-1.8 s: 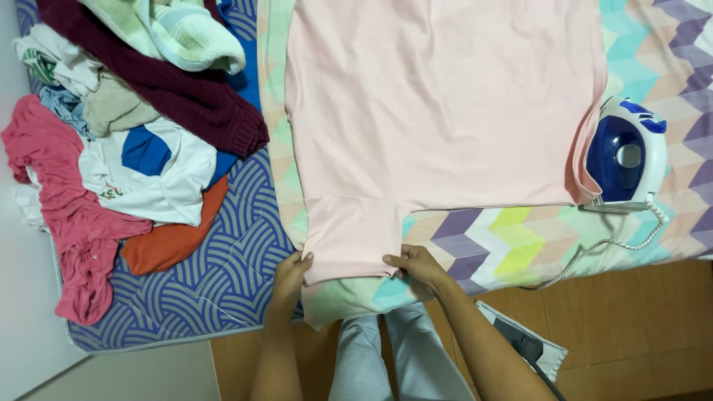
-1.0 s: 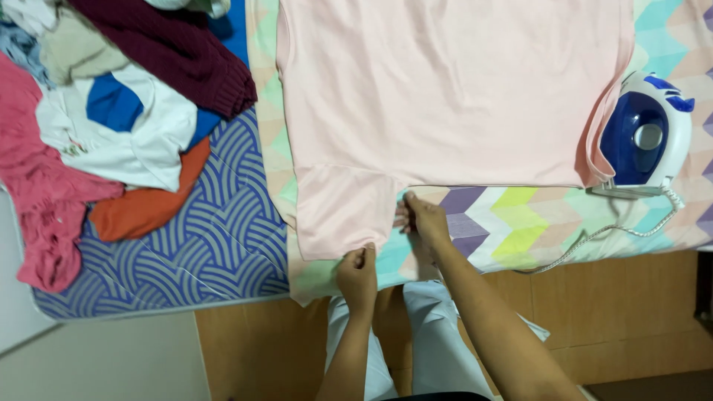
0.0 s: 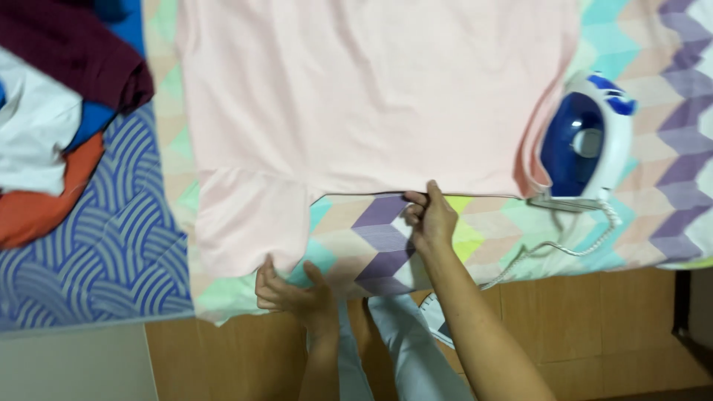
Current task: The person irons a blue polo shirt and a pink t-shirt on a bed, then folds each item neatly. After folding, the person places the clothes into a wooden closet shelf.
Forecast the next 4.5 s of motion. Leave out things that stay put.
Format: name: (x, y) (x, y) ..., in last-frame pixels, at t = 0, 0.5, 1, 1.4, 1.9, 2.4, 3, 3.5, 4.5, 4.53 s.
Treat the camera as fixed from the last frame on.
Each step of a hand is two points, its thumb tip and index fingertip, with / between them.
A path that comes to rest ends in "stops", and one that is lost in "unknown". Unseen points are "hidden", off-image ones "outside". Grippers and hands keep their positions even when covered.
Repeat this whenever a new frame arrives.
pink t-shirt: (373, 56) outside outside outside (320, 48) (325, 54) (327, 64) (323, 70) (304, 93) (309, 94)
blue and white iron: (585, 141) (563, 101) (655, 150) outside stops
left hand: (309, 256)/(264, 255) (502, 166)/(499, 133) (488, 151)/(504, 119) (279, 68)/(262, 33) (181, 11)/outside outside outside outside outside outside
right hand: (431, 182)/(422, 185) (587, 105)/(655, 68) (600, 138)/(673, 108) (329, 80)/(348, 36) outside outside outside outside outside outside

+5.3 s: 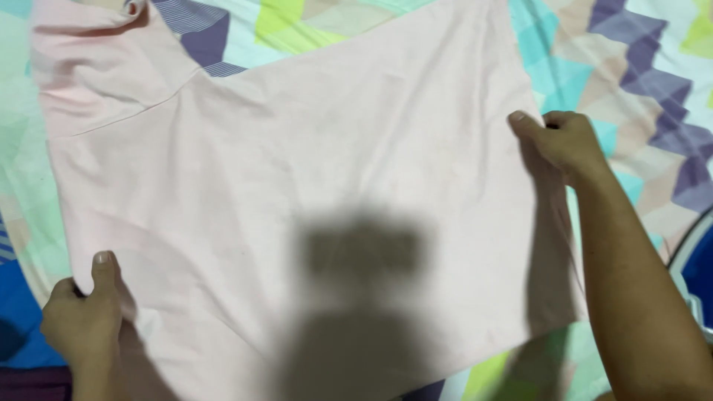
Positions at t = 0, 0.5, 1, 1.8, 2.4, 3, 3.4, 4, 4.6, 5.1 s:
pink t-shirt: (317, 212) (325, 225) (366, 258) (364, 232) (364, 232) (364, 232) (364, 232) (364, 232) (388, 371) outside
blue and white iron: (697, 273) (697, 273) (697, 273) (697, 273) (697, 273) outside (694, 296) outside outside outside
left hand: (100, 264)/(90, 287) (96, 358)/(93, 377) outside outside (595, 328)/(552, 294) outside (711, 338)/(661, 294) outside outside outside
right hand: (517, 116)/(535, 128) (535, 137)/(554, 157) (607, 218)/(612, 211) (612, 314)/(657, 279) (663, 300)/(695, 250) outside outside outside outside outside

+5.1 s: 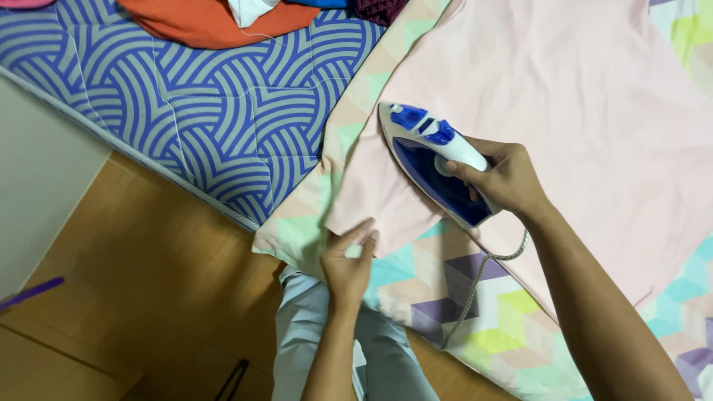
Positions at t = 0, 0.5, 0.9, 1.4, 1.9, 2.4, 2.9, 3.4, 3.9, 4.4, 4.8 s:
pink t-shirt: (568, 117) (565, 118) (565, 118) (565, 118) (565, 118) (565, 118) (566, 105) (555, 121) (532, 139) (526, 150) (554, 133)
blue and white iron: (438, 162) (424, 168) (422, 171) (379, 203) (352, 215) (467, 205) (437, 106) (435, 83) (415, 74) (581, 295) (511, 208)
left hand: (379, 237)/(370, 219) (381, 240)/(340, 196) (387, 239)/(327, 194) (361, 232)/(310, 196) (285, 227)/(273, 202) (310, 172)/(301, 154) (375, 80)/(365, 70) (404, 36)/(390, 11) (393, 29)/(391, 20) (381, 41)/(381, 29) (475, 177)/(488, 143)
right hand: (450, 168)/(452, 146) (439, 179)/(438, 154) (433, 182)/(433, 159) (395, 221)/(392, 188) (358, 237)/(358, 203) (479, 221)/(475, 199) (445, 95)/(456, 88) (434, 60)/(448, 61) (416, 56)/(435, 59) (605, 275)/(600, 288) (548, 203)/(560, 209)

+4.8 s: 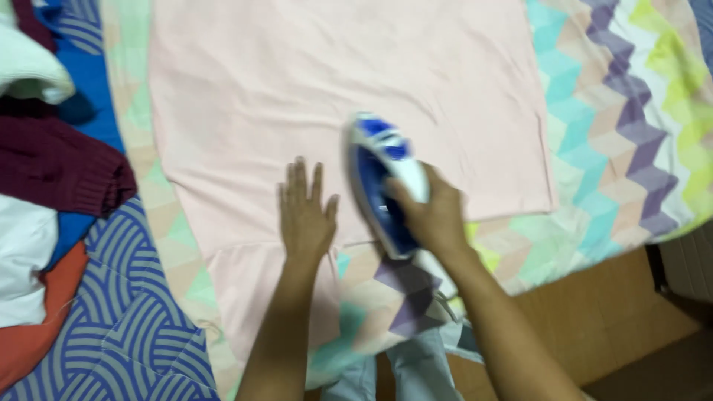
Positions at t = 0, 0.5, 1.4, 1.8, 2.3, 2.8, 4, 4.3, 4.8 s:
pink t-shirt: (351, 95) (351, 95) (351, 95) (366, 124) (364, 137) (371, 128) stops
blue and white iron: (387, 184) (533, 134) (290, 170) (210, 126) (343, 100) (424, 55) (592, 75) (588, 44) (533, 73)
left hand: (338, 195)/(319, 163) (352, 190)/(325, 156) (206, 155)/(161, 135) (174, 124)/(136, 131) (151, 105)/(125, 102) (332, 69)/(331, 44) (494, 117)/(491, 73) (503, 109)/(492, 52) (273, 49)/(223, 13)
right hand: (396, 180)/(412, 167) (540, 122)/(552, 119) (287, 177)/(303, 147) (199, 123)/(216, 91) (342, 94)/(365, 77) (428, 50)/(454, 34) (608, 59)/(628, 55) (604, 18)/(626, 18) (534, 72)/(547, 58)

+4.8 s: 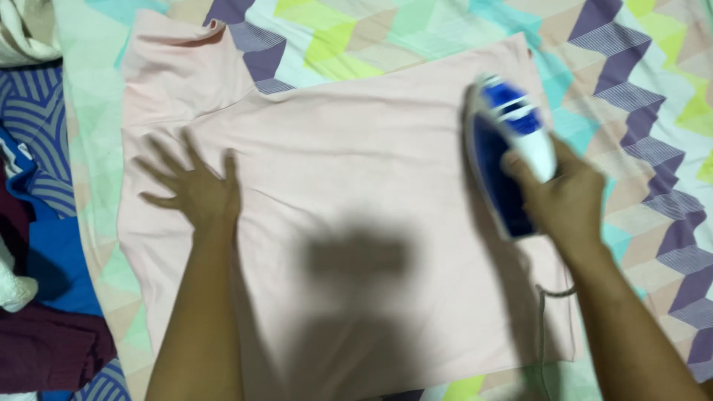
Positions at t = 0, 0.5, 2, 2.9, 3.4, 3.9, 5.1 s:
pink t-shirt: (340, 234) (338, 246) (319, 255) (344, 231) (344, 231) (344, 231) (355, 233)
blue and white iron: (510, 154) (239, 168) (275, 154) (630, 67) outside outside (632, 232)
left hand: (244, 154)/(195, 130) (116, 174)/(109, 181) (99, 172)/(88, 168) (370, 156)/(338, 112) (378, 140)/(342, 101) (592, 240)/(577, 195) outside/(230, 397)
right hand: (510, 156)/(526, 135) (255, 162)/(281, 135) (296, 144)/(328, 129) (640, 40)/(673, 45) outside outside (545, 317)/(520, 288)

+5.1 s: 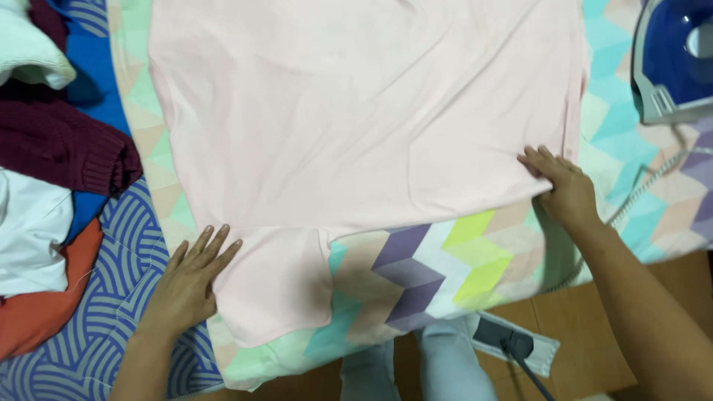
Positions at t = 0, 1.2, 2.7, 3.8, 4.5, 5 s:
pink t-shirt: (368, 84) (363, 83) (366, 147) (378, 154) (379, 152) (357, 145)
left hand: (206, 290)/(242, 236) (190, 265)/(213, 251) (181, 304)/(184, 299) (219, 281)/(208, 283) (256, 251)/(245, 237) (420, 184)/(410, 165)
right hand: (539, 186)/(521, 157) (553, 184)/(536, 176) (563, 197)/(560, 197) (314, 247)/(326, 248) (386, 201)/(385, 198) (549, 175)/(572, 160)

